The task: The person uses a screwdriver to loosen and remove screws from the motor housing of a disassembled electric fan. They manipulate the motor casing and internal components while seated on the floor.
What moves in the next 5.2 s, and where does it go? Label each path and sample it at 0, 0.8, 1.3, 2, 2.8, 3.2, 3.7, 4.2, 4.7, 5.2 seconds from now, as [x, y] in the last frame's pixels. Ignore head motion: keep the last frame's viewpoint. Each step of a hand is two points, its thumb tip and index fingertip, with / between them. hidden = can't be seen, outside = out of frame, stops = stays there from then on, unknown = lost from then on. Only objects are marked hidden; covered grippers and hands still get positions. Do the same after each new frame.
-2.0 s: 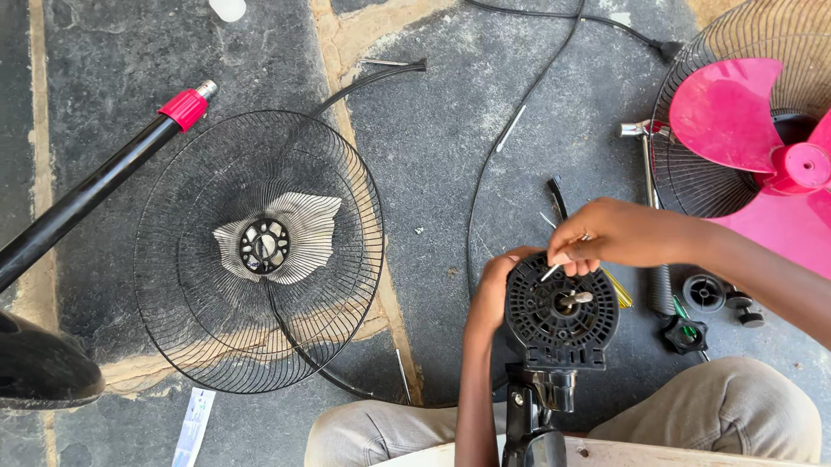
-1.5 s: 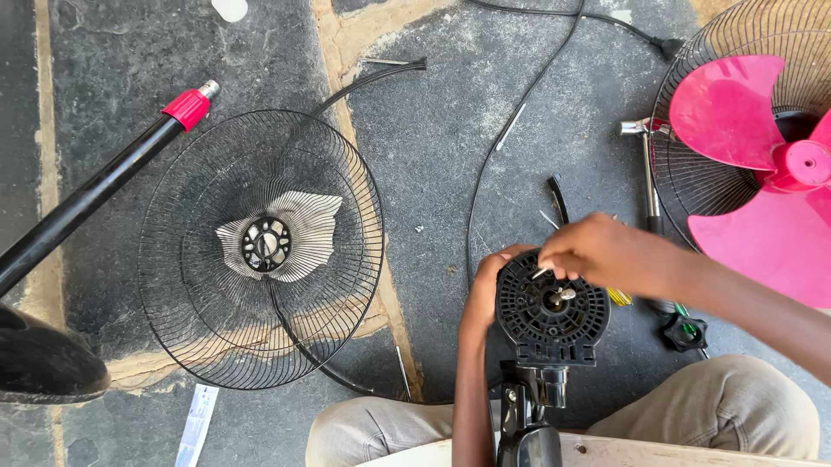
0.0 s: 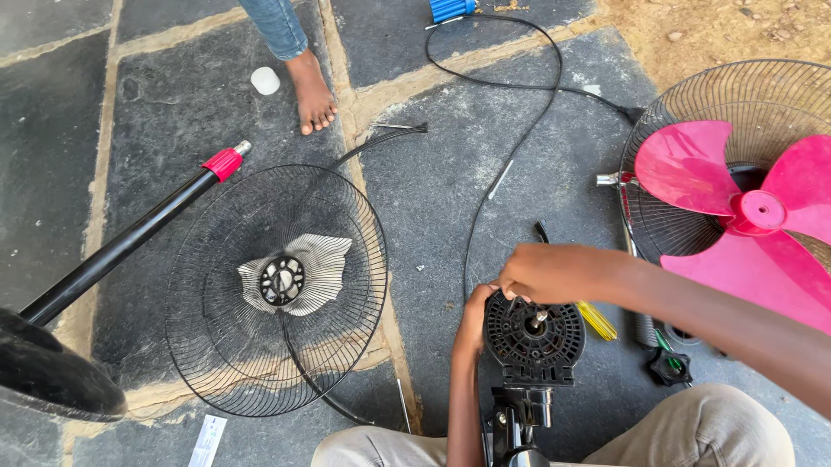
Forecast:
black fan motor housing with control column: [534, 333] [528, 321] [532, 328] [530, 334] [527, 333] [519, 330] [510, 327] [511, 323] [512, 328] [523, 330]
long silver screw: [513, 302] [617, 273] [558, 275] hidden hidden [521, 257] [546, 260] [552, 310] [555, 348] [553, 342]
left hand: [491, 289]/[514, 290] [476, 298]/[478, 314] [512, 321]/[481, 307] [490, 285]/[473, 295] [490, 296]/[474, 300] [559, 412]/[471, 376] [537, 411]/[492, 389] [504, 412]/[461, 363] [501, 411]/[446, 333] [548, 368]/[492, 275]
right hand: [513, 294]/[517, 299] [634, 277]/[626, 263] [567, 283]/[559, 278] [521, 277]/[524, 270] [520, 267]/[542, 287] [527, 266]/[537, 285] [554, 256]/[537, 274] [550, 309]/[546, 312] [560, 347]/[553, 347] [553, 350]/[542, 349]

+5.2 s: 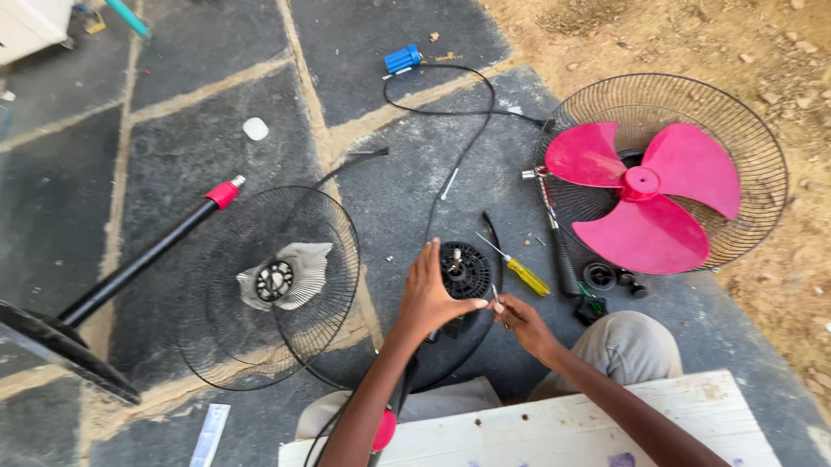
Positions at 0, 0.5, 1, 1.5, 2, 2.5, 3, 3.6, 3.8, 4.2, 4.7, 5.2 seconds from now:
black fan motor housing with control column: [460, 276] [449, 279] [452, 285] [452, 284] [451, 281] [455, 284] [448, 283] [448, 291] [447, 288] [436, 288] [434, 290] [416, 284]
long silver screw: [497, 302] [497, 292] [496, 288] [482, 277] [481, 271] [488, 275] [480, 271] [479, 271] hidden hidden hidden [529, 311]
left hand: [482, 304]/[432, 238] [412, 257]/[419, 254] [426, 273]/[428, 255] [455, 291]/[416, 261] [453, 290]/[406, 257] [462, 301]/[416, 299] [456, 323]/[418, 310] [456, 324]/[419, 305] [453, 324]/[411, 309] [432, 332]/[407, 336] [435, 334]/[411, 347] [443, 333]/[415, 347]
right hand: [497, 308]/[490, 310] [499, 300]/[493, 296] [496, 283]/[492, 291] [486, 276]/[486, 282] [486, 273]/[491, 275] [490, 278]/[488, 291] [483, 271]/[488, 287] [486, 270]/[491, 276] [519, 246]/[512, 257] [528, 274]/[534, 271] [496, 304]/[507, 290] [489, 280]/[509, 258]

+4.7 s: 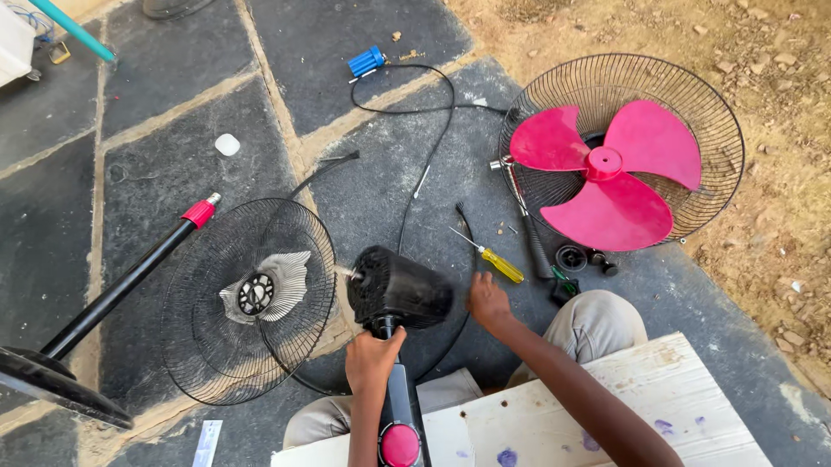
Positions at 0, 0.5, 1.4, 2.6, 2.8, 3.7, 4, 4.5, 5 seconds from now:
black fan motor housing with control column: [399, 289] [381, 285] [382, 278] [387, 276] stops
yellow-handled screwdriver: [501, 265] [472, 256] [491, 279] [488, 257] [495, 243] [496, 244] [498, 230] [504, 221] [489, 238]
removable steel screwdriver shaft: [465, 237] [449, 244] [487, 233] [502, 203] [496, 203] [465, 240] [457, 246] [454, 242] [445, 240]
left hand: [401, 331]/[381, 346] [410, 330]/[385, 346] [414, 325]/[364, 335] [386, 337]/[366, 320] [383, 336]/[362, 320] [468, 257]/[446, 251] [480, 265]/[477, 246] [476, 259]/[468, 246] [463, 259]/[457, 258]
right hand: [468, 297]/[478, 283] [459, 274]/[477, 252] [488, 256]/[497, 251] [490, 228]/[505, 221] [497, 217]/[495, 220] [498, 253]/[494, 257] [503, 270]/[489, 251] [497, 269]/[482, 255] [480, 269]/[482, 255]

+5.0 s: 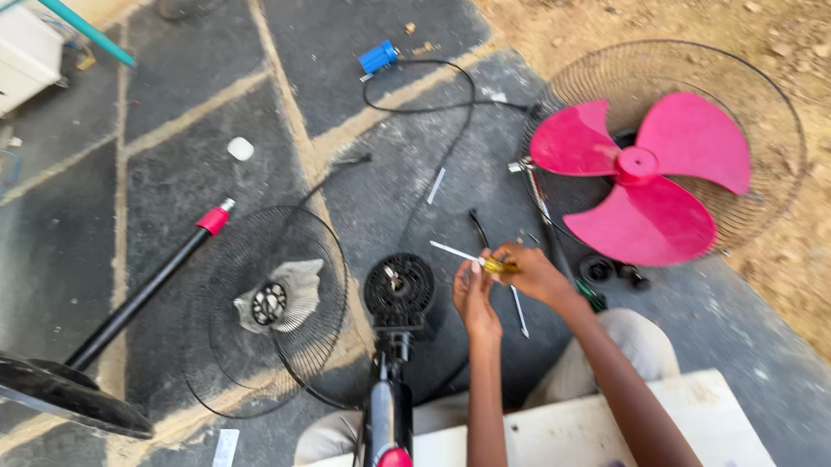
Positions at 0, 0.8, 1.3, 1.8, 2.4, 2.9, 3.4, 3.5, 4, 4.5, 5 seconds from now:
yellow-handled screwdriver: [497, 267] [508, 274] [505, 290] [502, 297] [511, 272] [508, 284] [510, 298] [508, 298] [502, 294] [520, 304] [598, 242]
removable steel screwdriver shaft: [454, 252] [469, 241] [472, 239] [465, 254] [484, 223] [476, 245] [483, 267] [482, 267] [447, 274] [292, 335] [524, 318]
left hand: [476, 268]/[470, 265] [496, 258]/[481, 258] [485, 260]/[491, 243] [433, 277]/[487, 247] [474, 269]/[477, 244] [498, 271]/[500, 251] [497, 291]/[488, 267] [495, 291]/[486, 268] [453, 268]/[458, 261] [350, 306]/[356, 298] [517, 261]/[513, 269]
right hand: [494, 278]/[496, 262] [504, 279]/[519, 277] [507, 278]/[506, 306] [503, 292]/[506, 315] [510, 270]/[511, 298] [508, 288]/[513, 307] [515, 303]/[515, 321] [515, 303]/[515, 322] [490, 304]/[519, 302] [512, 319]/[529, 312] [601, 229]/[585, 256]

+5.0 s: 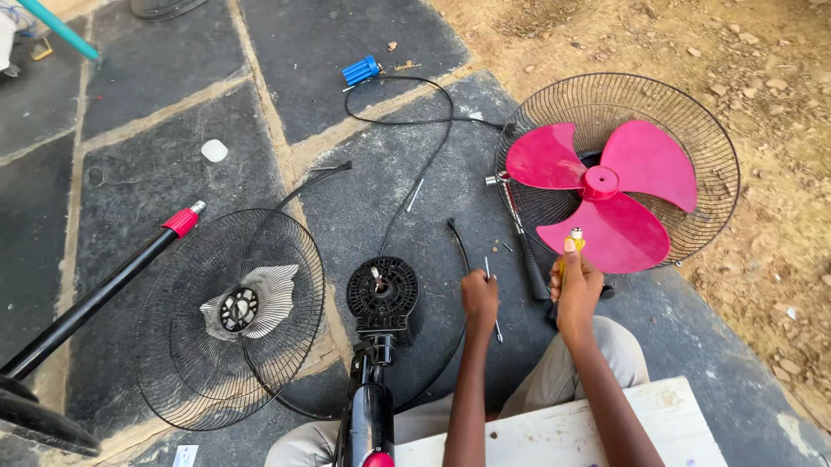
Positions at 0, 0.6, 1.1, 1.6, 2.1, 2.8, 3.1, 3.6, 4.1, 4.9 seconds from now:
yellow-handled screwdriver: [570, 256] [545, 269] [500, 283] [491, 301] [490, 304] [485, 300] [484, 302] [482, 307] [492, 313] [484, 314]
removable steel screwdriver shaft: [497, 328] [487, 301] [442, 255] [445, 253] [454, 256] [451, 266] [454, 268] [448, 273] [469, 290] [461, 289]
left hand: [492, 273]/[488, 281] [501, 315]/[485, 315] [448, 258]/[452, 258] [450, 257]/[454, 256] [459, 261]/[458, 260] [461, 265]/[461, 266] [465, 266]/[461, 269] [424, 244]/[449, 241] [429, 253]/[450, 270] [419, 243]/[435, 260]
right hand: [573, 244]/[558, 268] [551, 245]/[537, 274] [508, 268]/[498, 297] [512, 275]/[485, 310] [511, 280]/[483, 315] [487, 291]/[489, 319] [486, 291]/[490, 320] [484, 296]/[492, 324] [490, 297]/[490, 330] [480, 294]/[486, 334]

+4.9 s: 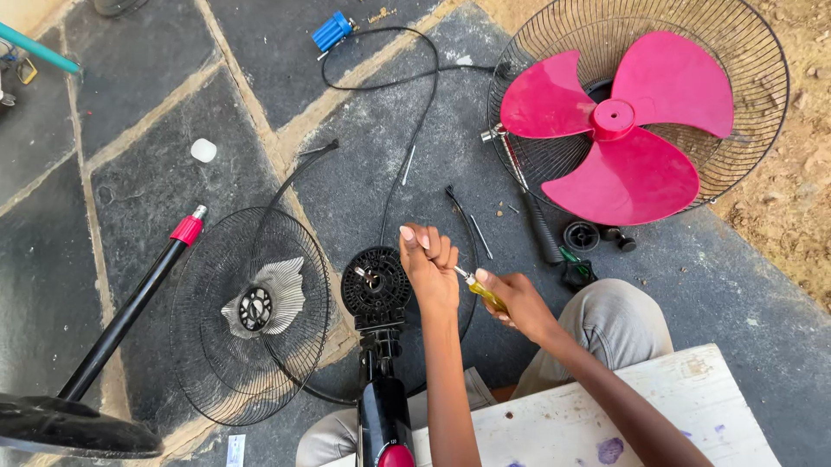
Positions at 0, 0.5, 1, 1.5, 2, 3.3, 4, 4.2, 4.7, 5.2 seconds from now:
yellow-handled screwdriver: [487, 294] [485, 287] [487, 290] [489, 297] [496, 267] [469, 269] [455, 276] [454, 282] [435, 297] [408, 292]
removable steel screwdriver shaft: [458, 270] [440, 244] [442, 244] [440, 258] [464, 220] [422, 247] [413, 260] [422, 255] [402, 274] [373, 283]
left hand: [401, 230]/[424, 244] [427, 236]/[446, 234] [466, 270]/[461, 246] [472, 282]/[458, 272] [456, 269]/[450, 243] [456, 261]/[442, 256] [424, 292]/[386, 292] [419, 332]/[338, 334] [380, 320]/[355, 333] [377, 330]/[358, 337]
right hand: [483, 271]/[496, 312] [483, 261]/[493, 305] [486, 261]/[494, 305] [483, 272]/[496, 310] [501, 247]/[501, 285] [469, 275]/[487, 274] [457, 284]/[464, 272] [450, 289]/[455, 272] [435, 306]/[422, 279] [408, 300]/[400, 282]

